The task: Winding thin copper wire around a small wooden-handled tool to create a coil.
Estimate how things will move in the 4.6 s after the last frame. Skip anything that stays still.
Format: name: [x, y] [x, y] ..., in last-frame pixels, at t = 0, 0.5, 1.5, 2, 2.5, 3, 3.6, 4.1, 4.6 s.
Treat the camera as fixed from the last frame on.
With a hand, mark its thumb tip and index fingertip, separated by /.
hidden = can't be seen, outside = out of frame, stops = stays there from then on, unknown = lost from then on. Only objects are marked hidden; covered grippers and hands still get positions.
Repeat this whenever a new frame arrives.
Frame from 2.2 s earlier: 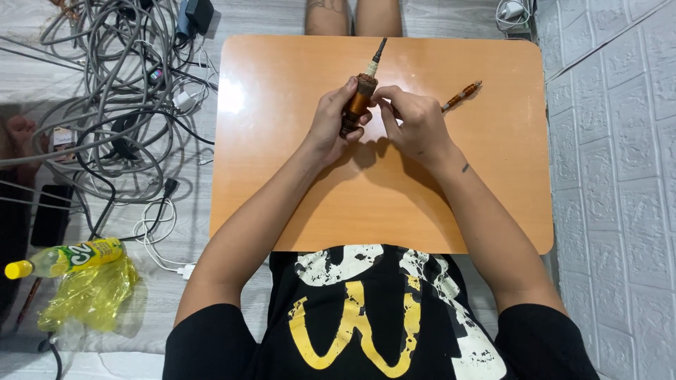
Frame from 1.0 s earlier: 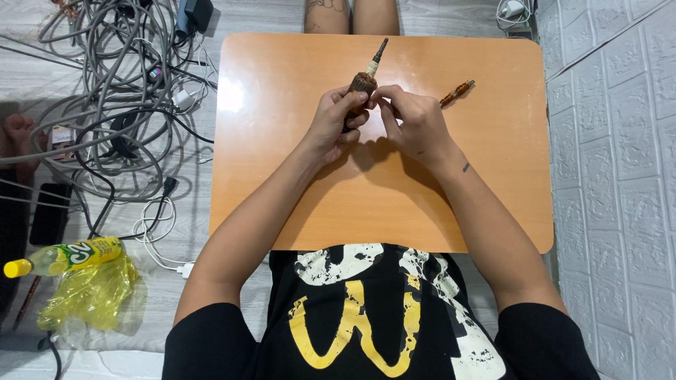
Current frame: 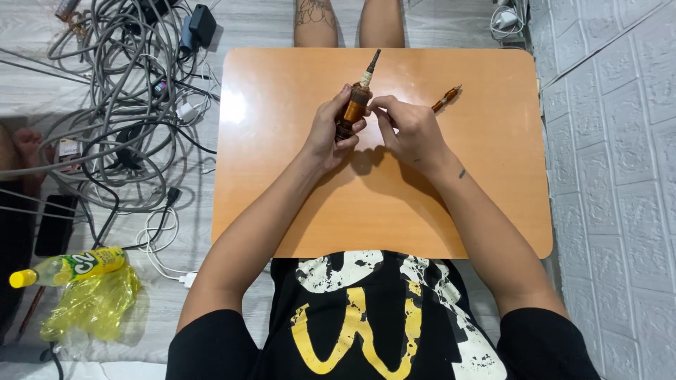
wooden-handled tool with copper coil: [357, 102] [356, 104] [358, 103] [358, 105] [358, 103] [363, 104] [362, 103] [344, 94] [331, 78]
thin metal rod spooled with copper wire: [429, 113] [425, 111] [420, 108] [420, 106] [420, 106] [419, 106] [417, 106] [410, 109] [419, 108]
left hand: [345, 81]/[368, 94] [341, 82]/[367, 100] [348, 83]/[368, 99] [354, 88]/[366, 105] [350, 90]/[361, 106] [354, 85]/[371, 103] [364, 101]/[367, 110] [349, 90]/[359, 88] [343, 78]/[347, 81]
right hand: [381, 109]/[372, 107] [379, 108]/[371, 108] [380, 108]/[372, 108] [382, 108]/[374, 108] [381, 108]/[371, 107] [384, 110]/[374, 109] [381, 108]/[373, 107] [417, 111]/[394, 103] [409, 110]/[412, 107]

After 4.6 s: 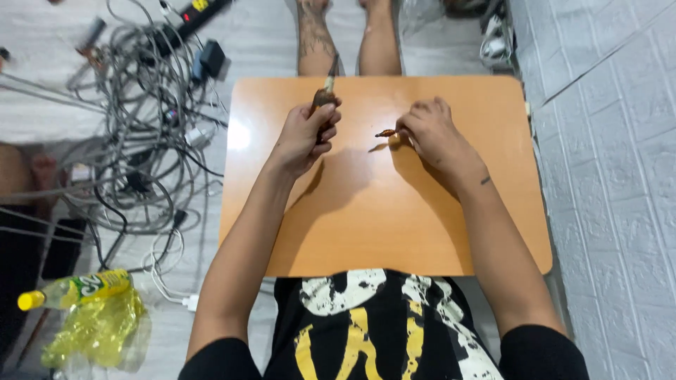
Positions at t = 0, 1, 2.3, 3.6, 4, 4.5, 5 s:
wooden-handled tool with copper coil: [323, 106] [212, 89] [144, 100] [354, 120] [359, 123] stops
thin metal rod spooled with copper wire: [408, 131] [465, 144] [499, 143] [472, 137] stops
left hand: [335, 105]/[338, 107] [225, 88]/[228, 84] [152, 104]/[159, 92] [367, 131]/[371, 121] [362, 115]/[376, 118] [354, 120]/[366, 125] [355, 122]/[365, 128]
right hand: [398, 133]/[401, 130] [455, 142]/[440, 151] [498, 144]/[491, 143] [382, 126]/[380, 130] [386, 132]/[386, 134] [379, 135]/[381, 137] [378, 134]/[380, 136]

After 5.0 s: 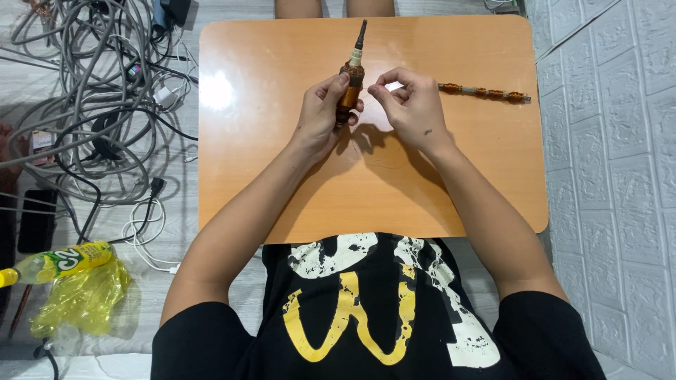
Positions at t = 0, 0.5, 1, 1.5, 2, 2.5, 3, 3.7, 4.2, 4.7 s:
wooden-handled tool with copper coil: [351, 84] [355, 81] [353, 83] [350, 82] [347, 81] [349, 82] [349, 81] [354, 82] [358, 82] [370, 92]
left hand: [346, 76]/[359, 84] [345, 73]/[364, 78] [340, 68]/[364, 80] [341, 70]/[357, 80] [338, 71]/[354, 77] [333, 72]/[352, 73] [339, 81]/[349, 74] [342, 83]/[350, 66] [351, 86]/[354, 63] [370, 102]/[372, 76]
right hand: [373, 91]/[376, 94] [376, 87]/[378, 88] [375, 89]/[377, 92] [377, 89]/[381, 93] [380, 87]/[386, 92] [382, 85]/[388, 89] [390, 81]/[394, 83] [402, 76]/[406, 77] [415, 68]/[419, 71] [447, 49]/[450, 55]

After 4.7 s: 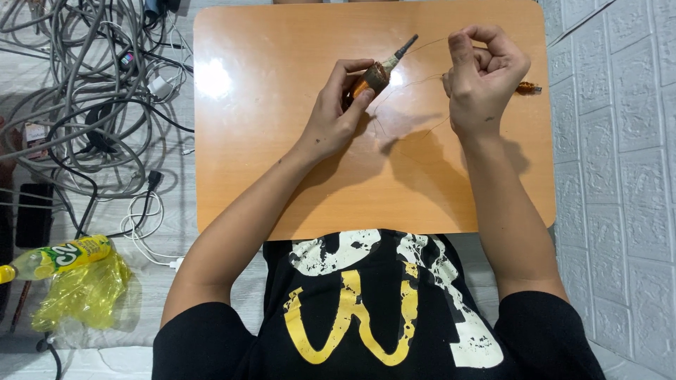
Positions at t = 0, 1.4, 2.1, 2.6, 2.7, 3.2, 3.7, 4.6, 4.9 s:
wooden-handled tool with copper coil: [371, 82] [362, 60] [354, 51] [341, 50] [339, 48] [344, 59] [348, 66] [340, 69] [340, 69]
left hand: [371, 93]/[373, 65] [361, 77]/[358, 33] [357, 67]/[349, 25] [349, 68]/[333, 17] [352, 68]/[334, 16] [345, 71]/[348, 35] [341, 69]/[356, 50] [340, 72]/[354, 51] [333, 58]/[355, 50]
right hand: [454, 36]/[456, 42] [418, 84]/[416, 14] [362, 97]/[384, 108] [386, 78]/[408, 114] [390, 75]/[411, 113] [390, 75]/[411, 115] [386, 79]/[414, 116] [374, 83]/[403, 118] [375, 80]/[403, 119]

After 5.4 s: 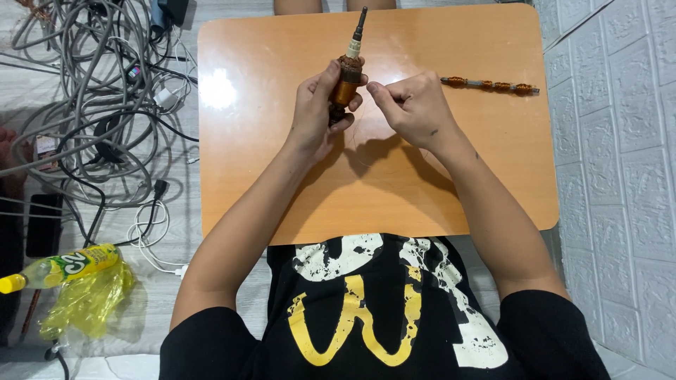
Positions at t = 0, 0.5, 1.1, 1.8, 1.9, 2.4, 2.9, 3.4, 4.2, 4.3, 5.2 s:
left hand: [334, 62]/[361, 61] [345, 78]/[356, 60] [334, 72]/[354, 63] [342, 77]/[360, 69] [342, 78]/[359, 70] [343, 75]/[359, 70] [339, 71]/[363, 69] [340, 69]/[355, 70] [342, 66]/[358, 78] [346, 69]/[359, 76] [347, 72]/[356, 75]
right hand: [374, 86]/[397, 121] [371, 86]/[384, 100] [374, 85]/[365, 86] [378, 85]/[369, 85] [377, 87]/[366, 85] [381, 88]/[370, 87] [383, 76]/[367, 80] [386, 79]/[367, 82] [387, 76]/[367, 80] [386, 76]/[366, 80] [386, 86]/[368, 86]

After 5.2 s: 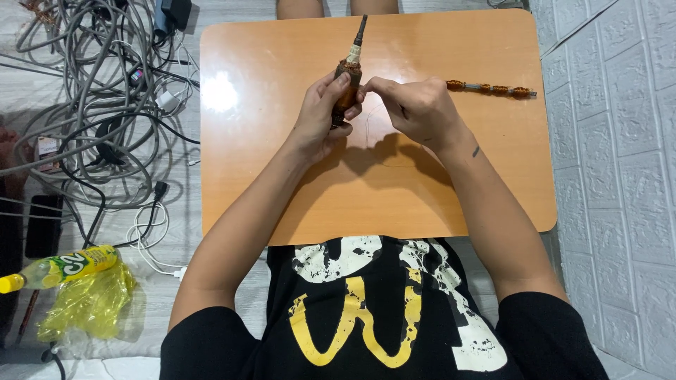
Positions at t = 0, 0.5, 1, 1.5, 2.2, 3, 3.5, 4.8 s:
left hand: [348, 76]/[356, 79] [336, 67]/[361, 72] [342, 72]/[366, 74] [337, 70]/[361, 79] [340, 81]/[356, 95] [349, 87]/[363, 84] [347, 85]/[363, 77] [347, 82]/[366, 72]

